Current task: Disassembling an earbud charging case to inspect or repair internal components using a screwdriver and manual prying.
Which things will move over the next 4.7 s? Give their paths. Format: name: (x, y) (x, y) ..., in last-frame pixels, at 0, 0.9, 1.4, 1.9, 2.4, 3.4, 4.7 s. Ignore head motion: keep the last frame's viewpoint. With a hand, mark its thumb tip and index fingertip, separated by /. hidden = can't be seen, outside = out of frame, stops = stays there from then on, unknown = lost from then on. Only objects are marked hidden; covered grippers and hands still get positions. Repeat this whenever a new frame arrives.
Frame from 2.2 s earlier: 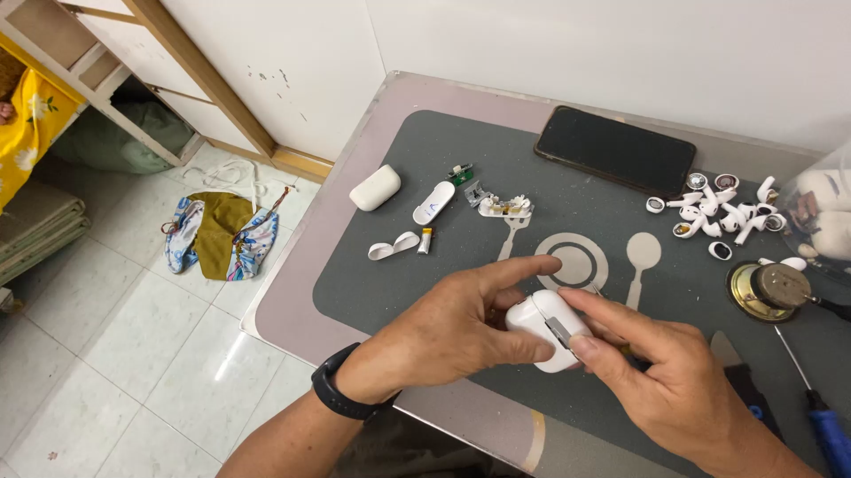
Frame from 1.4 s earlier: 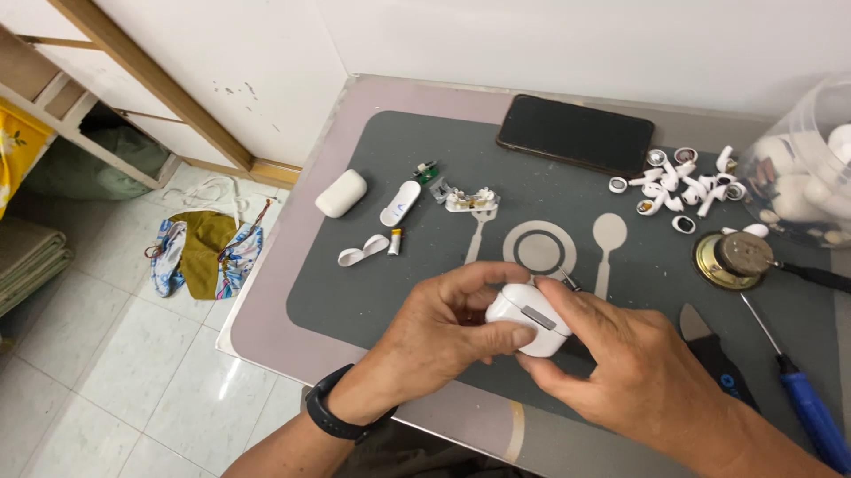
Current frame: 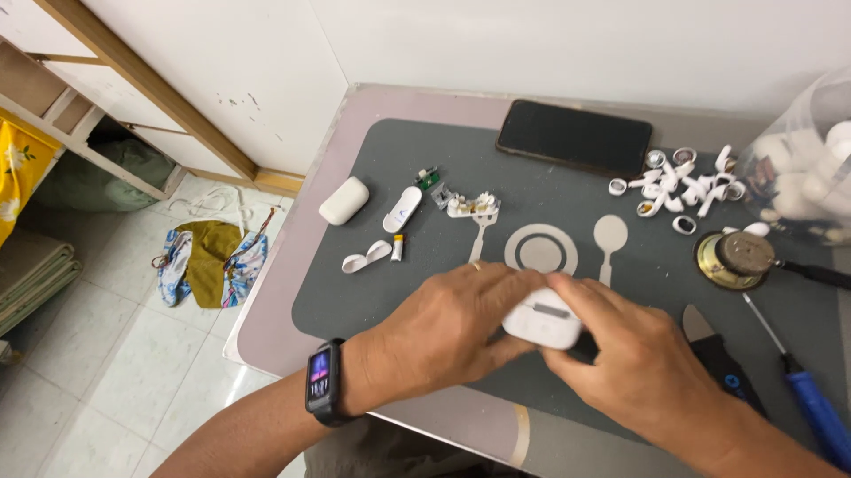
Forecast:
white charging case body shell: (541, 329) (595, 265) (626, 308) (628, 328) (634, 330) (636, 328) (587, 278)
white charging case lid: (548, 300) (559, 260) (594, 300) (592, 323) (604, 326) (611, 328) (591, 254)
left hand: (540, 339)/(548, 281) (562, 266)/(584, 240) (609, 353)/(625, 235) (614, 368)/(617, 266) (620, 371)/(631, 265) (613, 329)/(645, 264) (556, 283)/(572, 229)
right hand: (554, 332)/(551, 276) (608, 270)/(548, 298) (628, 242)/(562, 284) (590, 281)/(573, 314) (594, 285)/(588, 314) (639, 231)/(601, 313) (579, 300)/(576, 274)

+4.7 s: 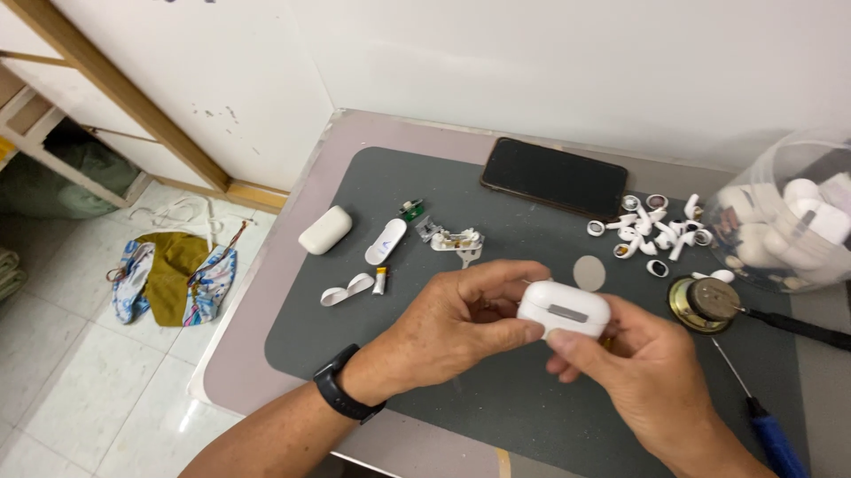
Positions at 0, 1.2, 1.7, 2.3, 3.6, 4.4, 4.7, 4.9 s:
white charging case body shell: (564, 323) (559, 336) (557, 338) (564, 340) (562, 347) (568, 312) (569, 306) (579, 301)
white charging case lid: (568, 299) (544, 293) (551, 295) (551, 301) (551, 321) (530, 276) (524, 269) (499, 335)
case insert with red circuit board: hidden (559, 323) (557, 324) (562, 338) hidden (563, 312) (566, 305) (579, 301)
left hand: (536, 330)/(551, 276) (527, 302)/(550, 303) (531, 305)/(555, 296) (520, 322)/(541, 285) (522, 335)/(540, 302) (519, 307)/(526, 257) (511, 298)/(522, 246) (483, 359)/(509, 320)
right hand: (555, 342)/(553, 315) (556, 351)/(559, 349) (552, 351)/(562, 356) (554, 365)/(553, 300) (550, 364)/(546, 327) (573, 345)/(565, 288) (602, 312)/(568, 282) (624, 294)/(575, 282)

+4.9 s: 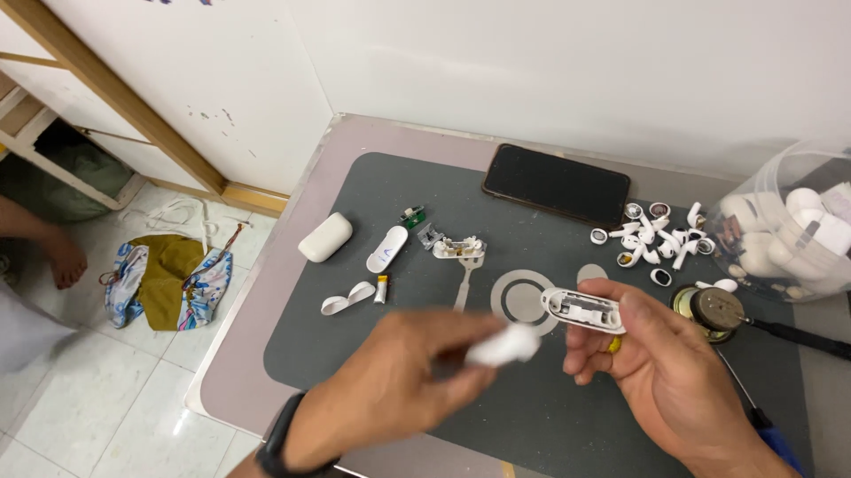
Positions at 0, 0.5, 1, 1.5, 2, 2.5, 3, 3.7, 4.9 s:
white charging case body shell: (584, 311) (579, 326) (537, 289) (535, 376) (513, 422) (510, 429) (506, 400) (464, 393) (505, 378)
white charging case lid: (504, 347) (485, 335) (467, 325) (452, 316) stops
case insert with red circuit board: (584, 311) (578, 327) (533, 279) (535, 375) (519, 422) (520, 429) (527, 401) (468, 390) (507, 375)
blue-handled screwdriver: (763, 425) (763, 425) (763, 425) (818, 444) (663, 469) (624, 449) (628, 449) outside outside
left hand: (489, 372)/(515, 332) (586, 357)/(595, 295) (549, 307)/(549, 284) (552, 396)/(566, 345) (523, 426)/(538, 393) (522, 439)/(545, 407) (536, 432)/(548, 401) (479, 330)/(481, 383) (500, 295)/(522, 361)
right hand: (630, 304)/(580, 291) (620, 310)/(567, 293) (808, 311)/(811, 290) (706, 417)/(713, 399) outside/(619, 461) (600, 437)/(591, 428) (587, 425)/(580, 422) (525, 477)/(520, 441) outside/(513, 469)

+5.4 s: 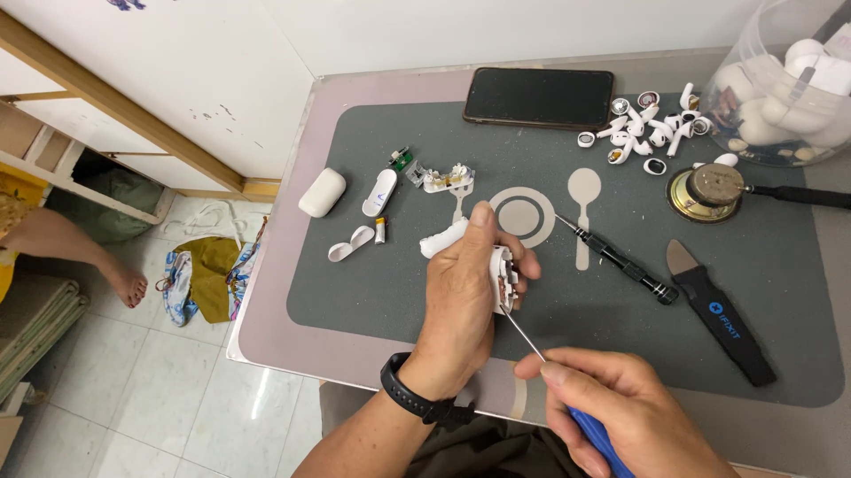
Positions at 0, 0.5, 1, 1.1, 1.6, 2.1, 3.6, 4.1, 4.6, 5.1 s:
white charging case body shell: (500, 280) (501, 279) (483, 266) (490, 270) (478, 268) (475, 277) (445, 266) (447, 272) (463, 275) (468, 279)
case insert with red circuit board: (507, 280) (509, 278) (510, 274) (513, 273) (515, 275) (520, 287) (504, 245) (519, 241) (526, 288) (515, 281)
blue-handled screwdriver: (569, 396) (569, 394) (565, 375) (564, 375) (615, 317) (642, 313) stops
left hand: (484, 205)/(518, 259) (490, 206)/(525, 264) (509, 225)/(518, 254) (506, 219)/(522, 245) (467, 220)/(501, 227) (465, 233)/(496, 239) (418, 209)/(472, 225) (421, 209)/(474, 221) (458, 225)/(468, 241) (472, 232)/(454, 254)
right hand: (548, 368)/(509, 381) (552, 369)/(514, 380) (549, 344)/(520, 345) (549, 345)/(522, 346) (635, 319)/(620, 288) (518, 308)/(530, 268) (517, 269)/(503, 226) (530, 266)/(520, 225) (545, 304)/(530, 271) (540, 276)/(526, 246)

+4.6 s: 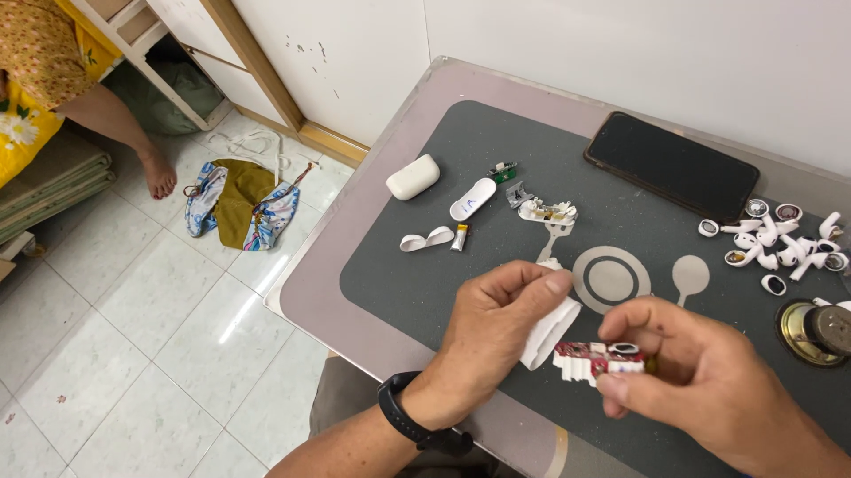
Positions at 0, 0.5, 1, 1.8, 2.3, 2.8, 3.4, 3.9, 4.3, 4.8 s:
white charging case body shell: (549, 329) (556, 338) (570, 347) (563, 333) (560, 315) (586, 319) (602, 323) (608, 305) (728, 308) (718, 292)
case insert with red circuit board: (597, 361) (590, 351) (607, 352) (581, 343) (577, 326) (589, 333) (604, 341) (608, 308) (727, 308) (721, 290)
left hand: (565, 278)/(566, 297) (579, 292)/(549, 306) (585, 299)/(564, 319) (579, 300)/(554, 319) (565, 281)/(543, 304) (605, 338)/(618, 300) (592, 340)/(615, 306) (589, 314)/(610, 295) (587, 330)/(605, 283) (534, 297)/(512, 274)
right hand: (609, 384)/(602, 344) (617, 356)/(610, 318) (622, 344)/(607, 310) (594, 331)/(602, 319) (576, 344)/(581, 327) (604, 344)/(599, 286) (614, 342)/(590, 306) (627, 355)/(624, 274) (685, 338)/(708, 281) (695, 314)/(733, 274)

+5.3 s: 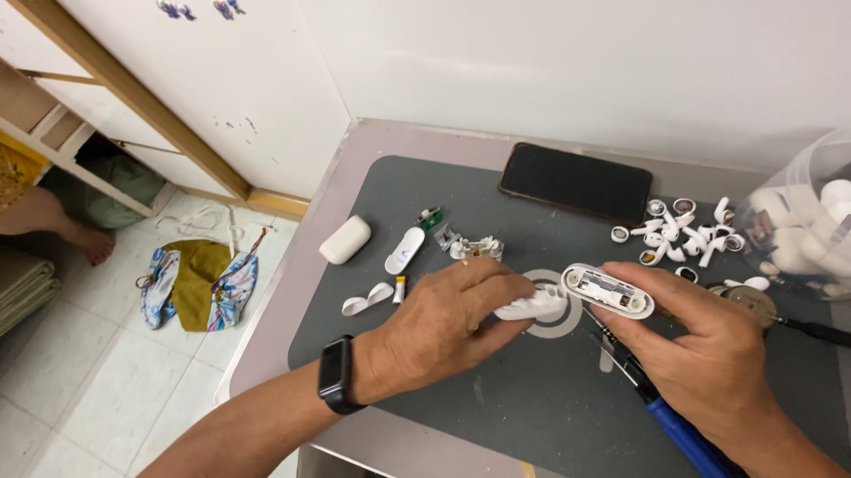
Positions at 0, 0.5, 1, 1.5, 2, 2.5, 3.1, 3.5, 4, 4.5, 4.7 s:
white charging case body shell: (608, 291) (619, 283) (607, 286) (608, 290) (608, 292) (598, 313) (568, 327) (564, 329) (563, 337) (583, 312) (603, 301)
white charging case lid: (533, 305) (528, 296) (568, 310) (589, 302) (591, 290) (598, 306) (578, 297) (575, 299) (573, 309) (576, 293) (578, 277)
left hand: (528, 319)/(530, 289) (526, 319)/(525, 279) (564, 327)/(564, 299) (593, 319)/(600, 296) (590, 313)/(607, 277) (582, 319)/(612, 278) (565, 313)/(587, 275) (564, 309)/(587, 286) (567, 321)/(579, 306) (563, 307)/(583, 285) (579, 296)/(584, 274)
right hand: (599, 305)/(611, 267) (607, 308)/(625, 260) (596, 313)/(609, 264) (587, 320)/(599, 266) (587, 319)/(598, 266) (578, 332)/(575, 283) (568, 339)/(557, 340) (569, 337)/(550, 340) (566, 346)/(559, 357) (572, 333)/(560, 304) (587, 322)/(602, 273)

